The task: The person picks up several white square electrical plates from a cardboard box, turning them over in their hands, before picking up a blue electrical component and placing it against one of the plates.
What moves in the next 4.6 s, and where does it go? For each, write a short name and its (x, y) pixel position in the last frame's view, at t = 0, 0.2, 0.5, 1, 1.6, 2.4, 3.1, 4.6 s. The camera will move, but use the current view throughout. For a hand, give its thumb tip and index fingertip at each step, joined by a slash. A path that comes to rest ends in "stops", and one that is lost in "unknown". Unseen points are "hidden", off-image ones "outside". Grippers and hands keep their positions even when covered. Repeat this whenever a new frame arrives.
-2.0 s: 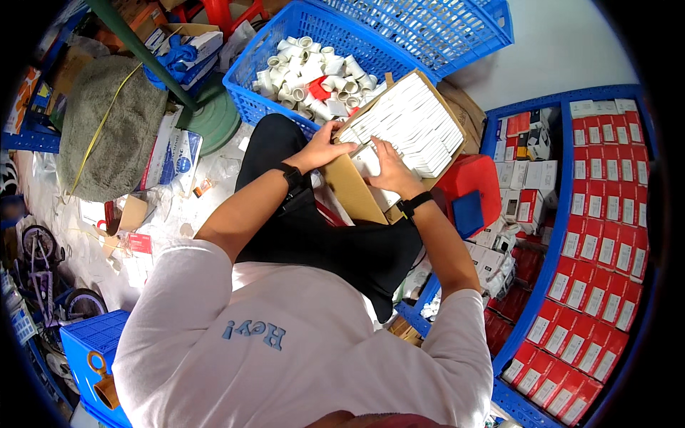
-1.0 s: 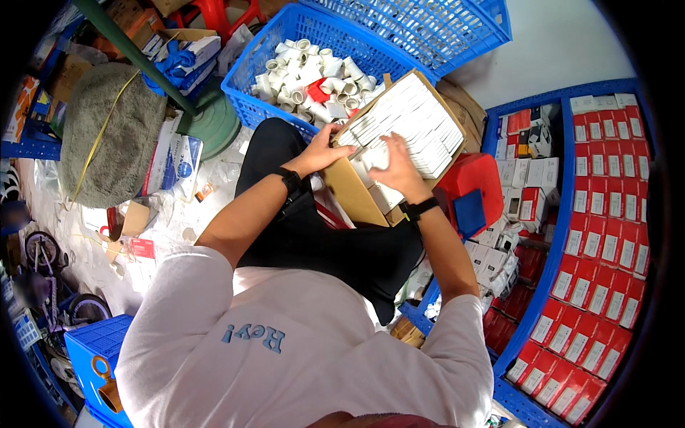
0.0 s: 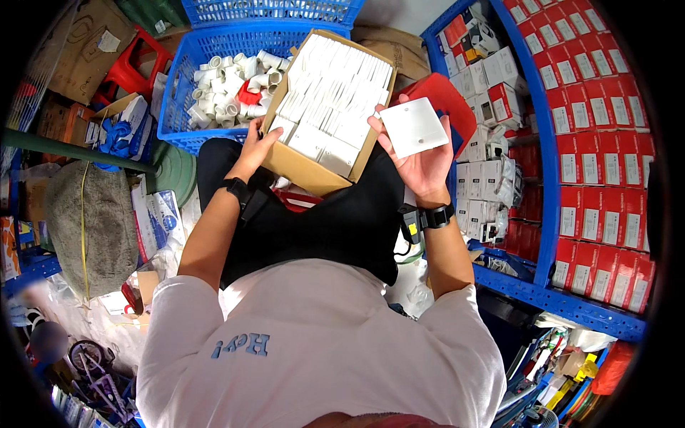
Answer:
white square electrical plate: (413, 126) (409, 130) (397, 135) (384, 125) (376, 119) (322, 82) (312, 80) hidden
left hand: (280, 128)/(267, 120) (278, 129)/(266, 120) (279, 129)/(267, 120) (280, 129)/(267, 119) (280, 129)/(268, 120) (290, 130)/(276, 118) stops
right hand: (448, 116)/(405, 98) (439, 126)/(404, 95) (418, 131)/(397, 95) (386, 125)/(398, 108) (409, 119)/(364, 122) (340, 67)/(323, 94) (316, 58)/(320, 78) (327, 150)/(309, 121)

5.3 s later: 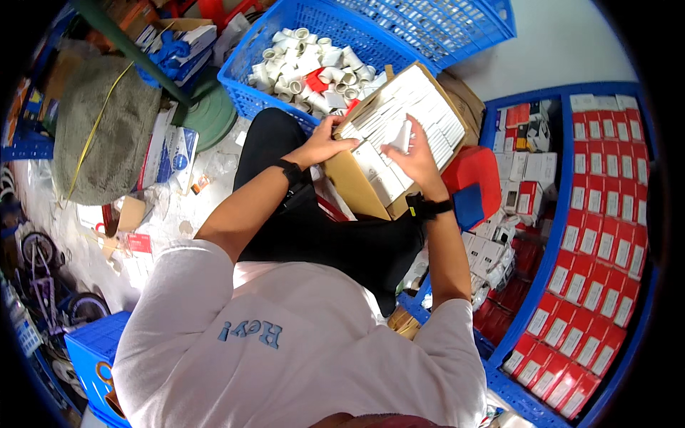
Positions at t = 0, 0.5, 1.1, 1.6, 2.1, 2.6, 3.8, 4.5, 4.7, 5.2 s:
white square electrical plate: (400, 137) (438, 192) (446, 197) (427, 194) (413, 199) (413, 204) stops
left hand: (356, 142)/(345, 122) (346, 134)/(335, 117) (341, 130)/(330, 114) (372, 171)/(385, 130) (393, 225)/(445, 190) (396, 231)/(443, 192) (396, 234)/(441, 191) (398, 235)/(442, 189) (399, 237)/(442, 190) (397, 237)/(449, 189)
right hand: (388, 151)/(409, 118) (430, 203)/(455, 167) (415, 213)/(479, 188) (419, 204)/(441, 172) (405, 208)/(422, 171) (379, 215)/(422, 169) (379, 219)/(416, 174) (378, 218)/(419, 172) (379, 218)/(421, 172) (379, 222)/(426, 174)

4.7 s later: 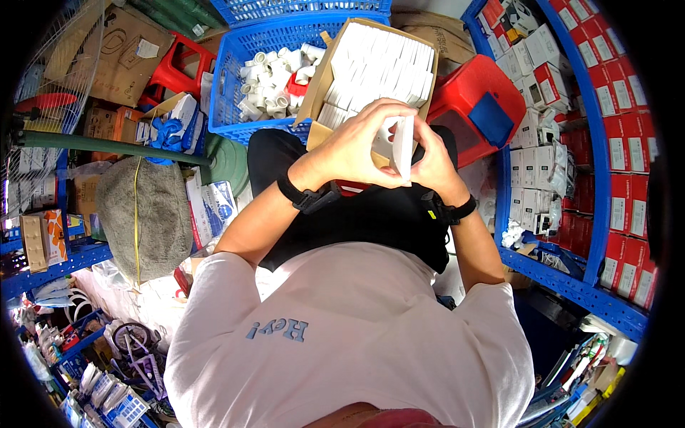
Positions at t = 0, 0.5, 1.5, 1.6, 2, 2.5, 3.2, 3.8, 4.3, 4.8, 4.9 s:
white square electrical plate: (404, 148) (405, 146) (407, 151) (406, 150) (406, 151) (405, 150) (404, 149) (379, 132) (389, 145) stops
right hand: (384, 173)/(401, 111) (385, 178)/(404, 110) (382, 166)/(401, 118) (381, 164)/(401, 117) (381, 165)/(402, 118) (381, 165)/(404, 117) (378, 165)/(403, 115) (381, 183)/(408, 100) (394, 195)/(441, 103) stops

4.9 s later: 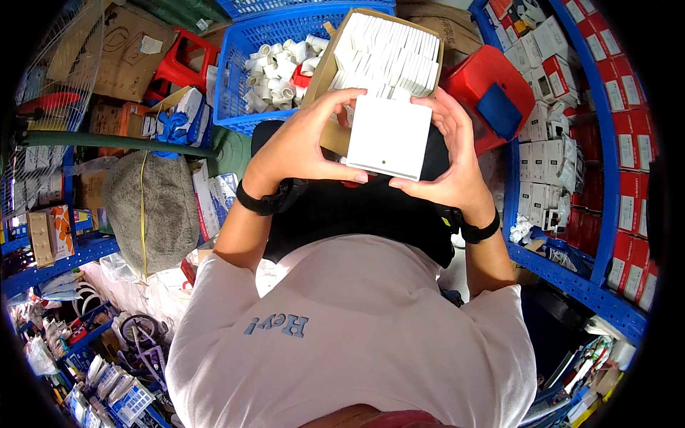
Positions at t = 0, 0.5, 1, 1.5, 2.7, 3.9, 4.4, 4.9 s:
white square electrical plate: (389, 137) (389, 145) (388, 151) (388, 146) (372, 139) (384, 122) (371, 52) (373, 45)
left hand: (362, 181)/(365, 94) (367, 181)/(383, 110) (372, 189)/(385, 121) (377, 182)/(380, 109) (342, 121)/(403, 144) (358, 130)/(375, 120) (376, 126)/(393, 124) (381, 126)/(399, 130)
right hand: (396, 183)/(438, 91) (396, 184)/(424, 99) (394, 192)/(414, 110) (386, 191)/(424, 96) (382, 167)/(350, 91) (383, 130)/(393, 88) (368, 65)/(377, 36) (367, 62)/(376, 29)

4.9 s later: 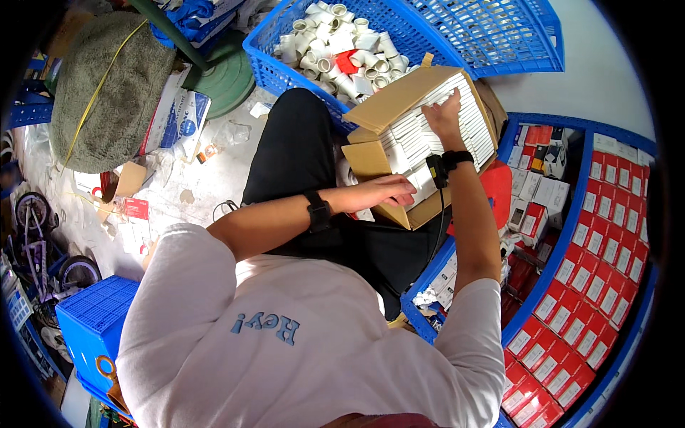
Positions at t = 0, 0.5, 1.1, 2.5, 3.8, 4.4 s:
white square electrical plate: hidden hidden (413, 164) (462, 201) (411, 205) (408, 218)
left hand: (410, 186)/(415, 193) (404, 182)/(408, 191) (395, 176)/(399, 183) (386, 176)/(393, 185) (410, 189)/(418, 180) (395, 249)/(427, 177)
right hand: (422, 106)/(453, 89) (438, 123)/(457, 108) (411, 165)/(412, 151) (467, 221)/(468, 211) (404, 259)/(434, 220) (392, 251)/(425, 213)

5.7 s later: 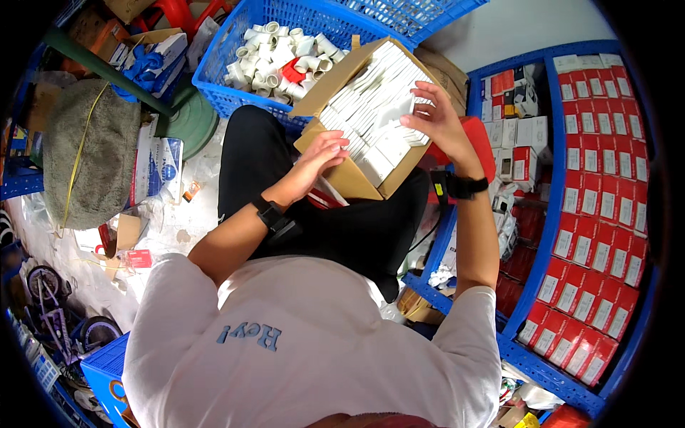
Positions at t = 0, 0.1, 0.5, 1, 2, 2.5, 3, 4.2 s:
white square electrical plate: (400, 110) (402, 96) (389, 82) (389, 79) (375, 75) (374, 74) hidden hidden
left hand: (338, 147)/(345, 136) (333, 140)/(344, 137) (339, 142)/(348, 144) (340, 140)/(349, 143) (340, 141)/(349, 145) (339, 140)/(347, 145) (333, 142)/(340, 146) (206, 114)/(211, 116)
right hand: (402, 121)/(414, 87) (394, 104)/(411, 76) (378, 94)/(396, 64) (379, 92)/(397, 66) (366, 88)/(379, 57) (365, 86)/(383, 57) (412, 133)/(425, 118) (430, 175)/(457, 164)

